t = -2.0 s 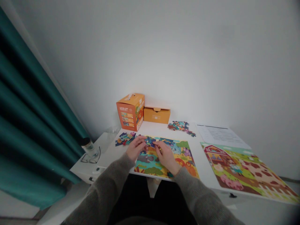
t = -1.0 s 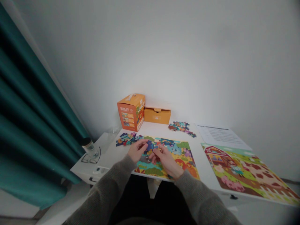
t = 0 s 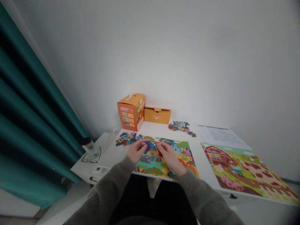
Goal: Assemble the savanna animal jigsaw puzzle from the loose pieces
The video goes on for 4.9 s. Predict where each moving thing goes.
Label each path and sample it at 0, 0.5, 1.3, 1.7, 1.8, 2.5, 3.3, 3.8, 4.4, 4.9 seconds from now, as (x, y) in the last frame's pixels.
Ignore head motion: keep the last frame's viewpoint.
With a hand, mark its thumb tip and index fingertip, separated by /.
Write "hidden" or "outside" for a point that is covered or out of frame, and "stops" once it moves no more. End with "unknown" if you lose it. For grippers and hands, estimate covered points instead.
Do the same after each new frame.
dark blue jigsaw piece: (151, 146) (151, 145) (157, 147) (156, 148) (156, 148) (158, 148) (155, 151) (160, 152) (158, 149) (156, 149)
left hand: (148, 146)/(149, 142) (149, 143)/(149, 141) (154, 142)/(154, 142) (154, 147)/(154, 145) (153, 147)/(154, 144) (153, 154)/(155, 143) (151, 157)/(153, 145) (129, 143)/(132, 141) (139, 147)/(141, 146) (155, 154)/(153, 141)
right hand: (157, 144)/(158, 151) (153, 150)/(155, 157) (159, 147)/(162, 152) (160, 148)/(162, 153) (160, 148)/(162, 153) (162, 148)/(162, 150) (159, 157)/(156, 147) (163, 158)/(162, 155) (162, 155)/(160, 148) (162, 153)/(156, 145)

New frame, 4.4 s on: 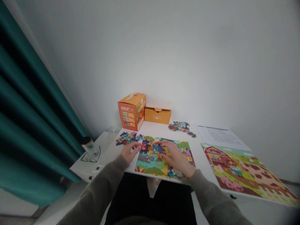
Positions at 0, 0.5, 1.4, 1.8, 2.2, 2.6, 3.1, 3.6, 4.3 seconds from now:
left hand: (139, 146)/(141, 145) (155, 153)/(153, 141) (155, 155)/(154, 143) (155, 155)/(154, 143) (142, 148)/(145, 144) (130, 142)/(132, 140) (127, 139)/(127, 135) stops
right hand: (162, 154)/(160, 147) (162, 152)/(157, 144) (163, 150)/(158, 144) (160, 155)/(156, 146) (162, 149)/(162, 147) (163, 149)/(162, 148) (163, 149)/(161, 148) (164, 143)/(161, 141) (169, 141)/(165, 139)

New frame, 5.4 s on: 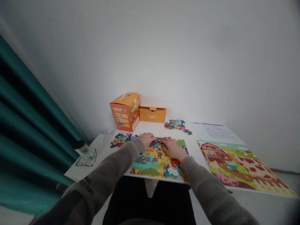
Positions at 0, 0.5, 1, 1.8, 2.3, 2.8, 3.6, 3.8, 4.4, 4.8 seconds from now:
dark blue jigsaw piece: (155, 143) (153, 140) (153, 140) (153, 140) (152, 139) (152, 142) (153, 142) (152, 141) (151, 140) (152, 137)
left hand: (152, 147)/(155, 142) (151, 142)/(155, 139) (151, 142)/(155, 139) (151, 142)/(155, 140) (151, 142)/(154, 136) (151, 145)/(155, 140) (151, 146)/(154, 141) (151, 144)/(153, 138) (154, 138)/(154, 137) (154, 135)/(151, 134)

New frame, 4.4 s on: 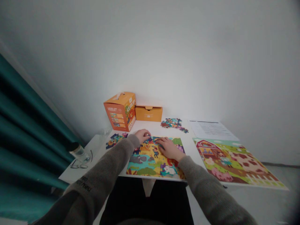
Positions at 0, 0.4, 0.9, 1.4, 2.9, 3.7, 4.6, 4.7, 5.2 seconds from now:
left hand: (150, 138)/(150, 136) (150, 134)/(148, 133) (149, 133)/(146, 133) (149, 134)/(147, 134) (151, 140)/(149, 140) (134, 142)/(136, 142) (137, 148)/(139, 144) (137, 148)/(139, 143) (113, 141)/(114, 138)
right hand: (160, 147)/(156, 143) (160, 147)/(156, 143) (160, 147)/(155, 143) (160, 146)/(155, 142) (155, 147)/(153, 140) (150, 146)/(150, 139) (148, 140)/(147, 136) (148, 140)/(147, 136) (146, 145)/(143, 140)

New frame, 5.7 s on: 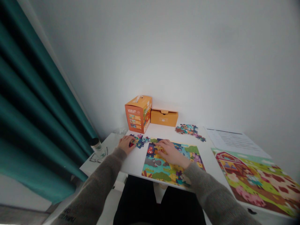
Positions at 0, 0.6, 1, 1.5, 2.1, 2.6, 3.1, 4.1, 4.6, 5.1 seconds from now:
turquoise and yellow jigsaw piece: (135, 141) (135, 141) (137, 141) (145, 138) (154, 145) (158, 153) (158, 156) (157, 153) (161, 159) (162, 158)
left hand: (135, 144)/(135, 141) (135, 145)/(136, 141) (136, 146)/(138, 142) (146, 145)/(148, 136) (153, 147)/(153, 142) (158, 155)/(154, 152) (157, 163)/(155, 149) (155, 161)/(153, 149) (158, 163)/(153, 161) (161, 165)/(156, 157)
right hand: (159, 151)/(155, 145) (158, 152)/(154, 145) (158, 152)/(153, 144) (156, 149)/(153, 144) (159, 148)/(157, 148) (165, 155)/(159, 150) (163, 154)/(161, 152) (162, 159)/(160, 148) (166, 156)/(164, 153) (164, 164)/(162, 153)

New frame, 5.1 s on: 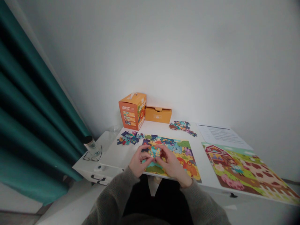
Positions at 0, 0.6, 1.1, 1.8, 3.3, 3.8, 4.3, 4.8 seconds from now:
turquoise and yellow jigsaw piece: (155, 152) (185, 163) (192, 173) (192, 176) stops
left hand: (154, 158)/(150, 151) (173, 165)/(173, 159) (182, 181)/(184, 172) (183, 179)/(189, 176) (186, 179)/(189, 174) stops
right hand: (157, 157)/(155, 147) (188, 170)/(187, 158) (198, 181)/(194, 168) (198, 183)/(193, 170) (202, 182)/(196, 169) (204, 182)/(200, 171) (204, 182)/(201, 183) (205, 182)/(203, 180)

